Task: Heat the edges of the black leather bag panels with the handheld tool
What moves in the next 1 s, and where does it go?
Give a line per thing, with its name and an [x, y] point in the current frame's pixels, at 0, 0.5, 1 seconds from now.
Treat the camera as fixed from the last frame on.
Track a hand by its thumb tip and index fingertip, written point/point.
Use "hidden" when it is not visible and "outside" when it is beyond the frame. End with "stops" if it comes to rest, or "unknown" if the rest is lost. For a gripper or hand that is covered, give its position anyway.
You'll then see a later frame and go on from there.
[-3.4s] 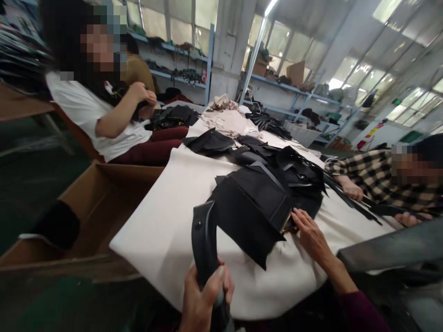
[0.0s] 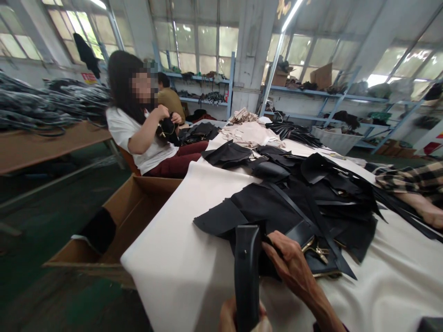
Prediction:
right hand: [265, 241]/[273, 256] [264, 237]/[277, 255] [268, 281]/[254, 261]

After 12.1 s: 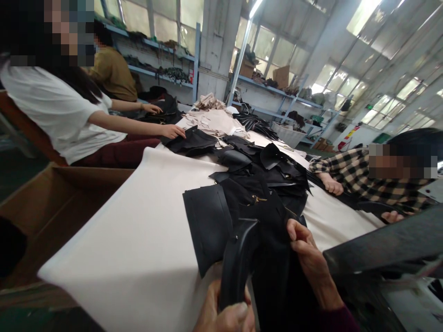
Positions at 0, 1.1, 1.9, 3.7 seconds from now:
curved black handheld tool: hidden [201, 258] [200, 250] [231, 261]
black bag panel with gold zipper: [280, 258] [269, 252] [267, 250] [277, 259]
right hand: [292, 248]/[297, 242] [246, 219]/[240, 209] [244, 218]/[238, 211] [277, 223]/[279, 214]

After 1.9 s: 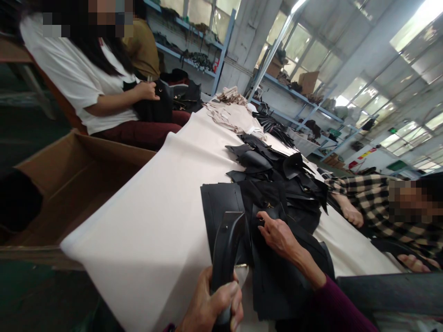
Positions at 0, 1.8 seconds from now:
curved black handheld tool: [226, 255] [260, 277]
black bag panel with gold zipper: [284, 266] [301, 281]
left hand: [237, 279]/[236, 281] [276, 328]/[267, 318]
right hand: [262, 226]/[256, 217] [305, 242]/[306, 232]

